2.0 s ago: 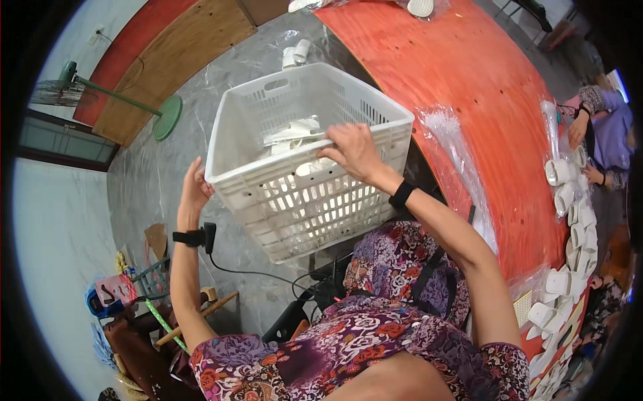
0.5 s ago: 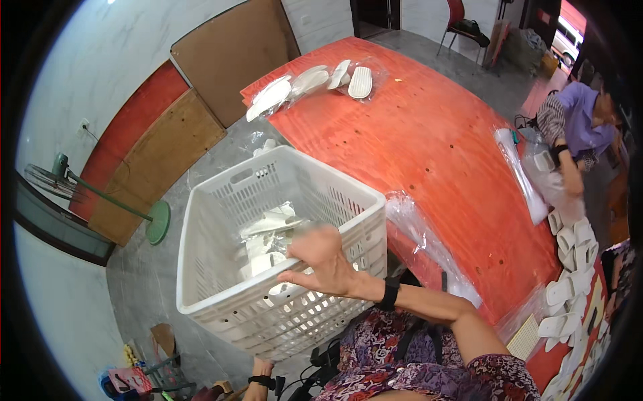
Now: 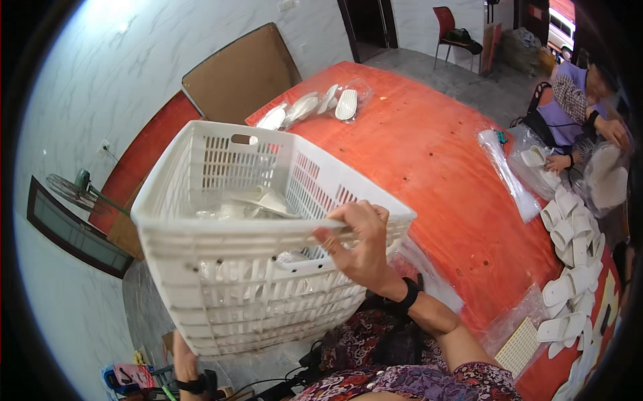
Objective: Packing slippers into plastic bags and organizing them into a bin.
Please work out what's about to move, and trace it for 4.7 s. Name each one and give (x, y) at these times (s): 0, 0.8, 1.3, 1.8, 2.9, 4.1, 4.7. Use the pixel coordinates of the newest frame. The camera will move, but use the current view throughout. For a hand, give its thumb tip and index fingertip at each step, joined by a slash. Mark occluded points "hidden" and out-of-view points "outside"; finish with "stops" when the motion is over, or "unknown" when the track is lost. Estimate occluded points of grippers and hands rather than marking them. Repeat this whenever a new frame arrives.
white slotted plastic crate: (263, 239) (382, 204) (342, 246) (321, 225) (406, 159) (426, 144) (429, 154)
left hand: (189, 308)/(206, 304) (194, 272)/(261, 262) (263, 296)/(299, 274) (295, 240)/(308, 244) (301, 167)/(306, 164) (284, 168)/(294, 151) (252, 177)/(267, 155)
right hand: (309, 239)/(328, 230) (491, 182)/(484, 171) (419, 314)/(427, 306) (376, 323)/(389, 311) (540, 196)/(537, 188) (505, 291)/(493, 287) (514, 239)/(499, 231)

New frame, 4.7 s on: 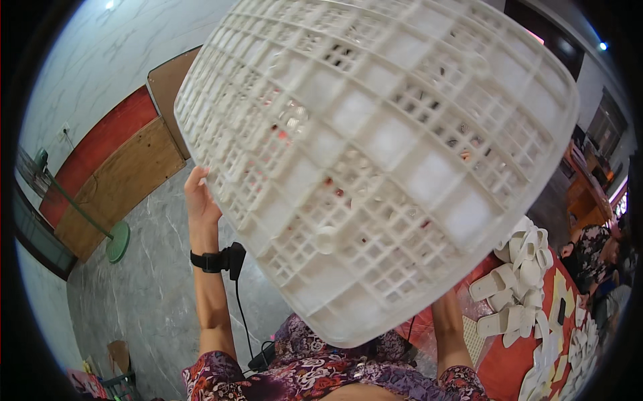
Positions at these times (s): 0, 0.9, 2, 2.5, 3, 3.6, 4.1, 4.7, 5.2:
white slotted plastic crate: (367, 155) (198, 210) (227, 246) (223, 246) (230, 248) stops
left hand: (206, 169)/(221, 150) (185, 273)/(198, 263) (210, 293)/(227, 286) (228, 314)/(247, 310) (259, 284)/(282, 272) (281, 264)/(293, 261) (336, 279)/(344, 283) (369, 296)/(386, 278) (374, 292)/(384, 273)
right hand: (452, 239)/(436, 231) (344, 150)/(331, 167) (290, 217)/(294, 225) (286, 250)/(287, 244) (378, 283)/(380, 275) (375, 297)/(385, 279) (388, 309)/(403, 294) (433, 341)/(449, 333) (449, 326)/(461, 317)

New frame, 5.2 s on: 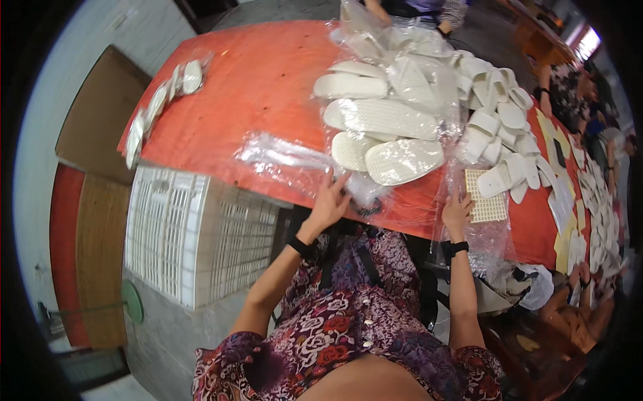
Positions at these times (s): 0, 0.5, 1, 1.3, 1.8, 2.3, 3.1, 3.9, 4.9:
white slotted plastic crate: (196, 236) (196, 236) (186, 231) (184, 226) (177, 227) (181, 238) (190, 243) (170, 248) (156, 312)
left hand: (347, 199)/(347, 174) (208, 230)/(190, 216) (216, 257)/(189, 241) (220, 262)/(191, 243) (227, 265)/(193, 247) (220, 273)/(201, 268) (226, 310)/(239, 313) (185, 311)/(201, 311) (185, 309)/(191, 307)
right hand: (449, 199)/(457, 185) (445, 198)/(462, 185) (365, 235)/(375, 210) (378, 235)/(378, 212) (384, 241)/(380, 217) (374, 216)/(369, 212) (231, 200)/(246, 188) (201, 205)/(210, 196) (181, 301)/(180, 298)

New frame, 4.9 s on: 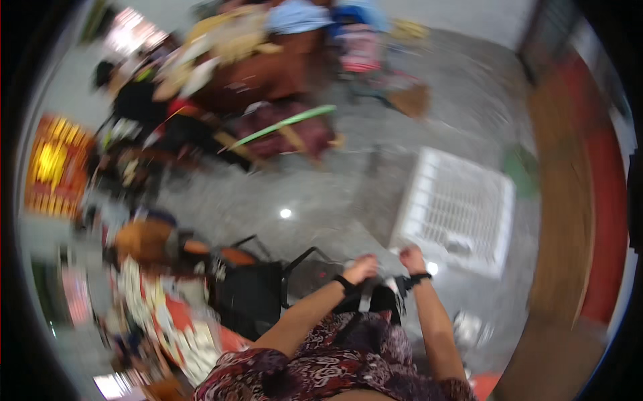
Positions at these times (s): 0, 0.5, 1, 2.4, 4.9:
white slotted plastic crate: (454, 213) (446, 214) (445, 214) (429, 195) hidden
left hand: (370, 261)/(373, 259) (382, 240)/(385, 237) (397, 257)/(396, 255) (386, 222)/(388, 218) (202, 215)/(205, 215)
right hand: (397, 253)/(400, 255) (395, 215)/(397, 219) (400, 220)/(393, 223) (439, 260)/(438, 254) (228, 183)/(231, 183)

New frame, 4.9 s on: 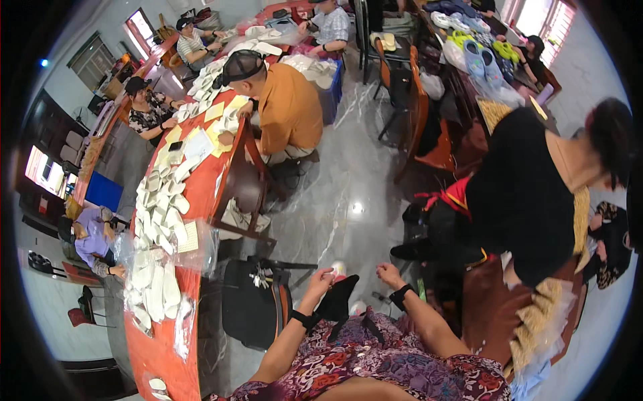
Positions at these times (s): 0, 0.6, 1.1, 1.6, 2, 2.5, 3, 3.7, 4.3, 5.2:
blue crate of bagged slippers: (316, 85) (316, 85) (316, 85) (316, 85) (313, 84) (319, 86) (328, 92) (330, 98) (344, 108) (342, 132)
left hand: (333, 275)/(333, 269) (351, 168)/(353, 167) (346, 130)/(347, 130) (359, 119)/(359, 122) (362, 113)/(361, 117) (363, 118)/(363, 121) (356, 139)/(356, 143) (358, 145)/(358, 148) (352, 172)/(353, 174) (357, 221)/(356, 220)
right hand: (378, 268)/(377, 268) (368, 177)/(368, 180) (363, 112)/(364, 113) (346, 99)/(346, 97) (332, 97)/(331, 98) (337, 104)/(337, 105) (342, 115)/(341, 116) (335, 127)/(336, 125) (342, 143)/(343, 139) (338, 175)/(338, 170)

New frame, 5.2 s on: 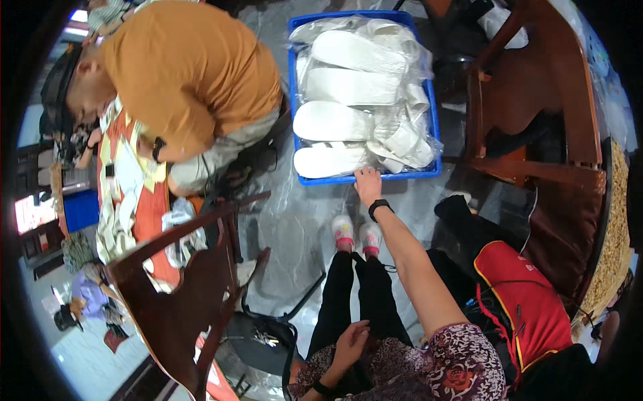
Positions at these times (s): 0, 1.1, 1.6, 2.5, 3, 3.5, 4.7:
blue crate of bagged slippers: (364, 97) (362, 225) (366, 274) (370, 328) (356, 352) (353, 372) (337, 396)
left hand: (366, 332)/(366, 322) (368, 386)/(368, 378) outside/(364, 396) outside outside outside/(316, 400) (320, 397)/(320, 394)
right hand: (355, 184)/(357, 175) (363, 277)/(362, 271) (365, 307)/(364, 304) (357, 344)/(358, 343) (347, 362)/(348, 361) (339, 378)/(340, 376) outside

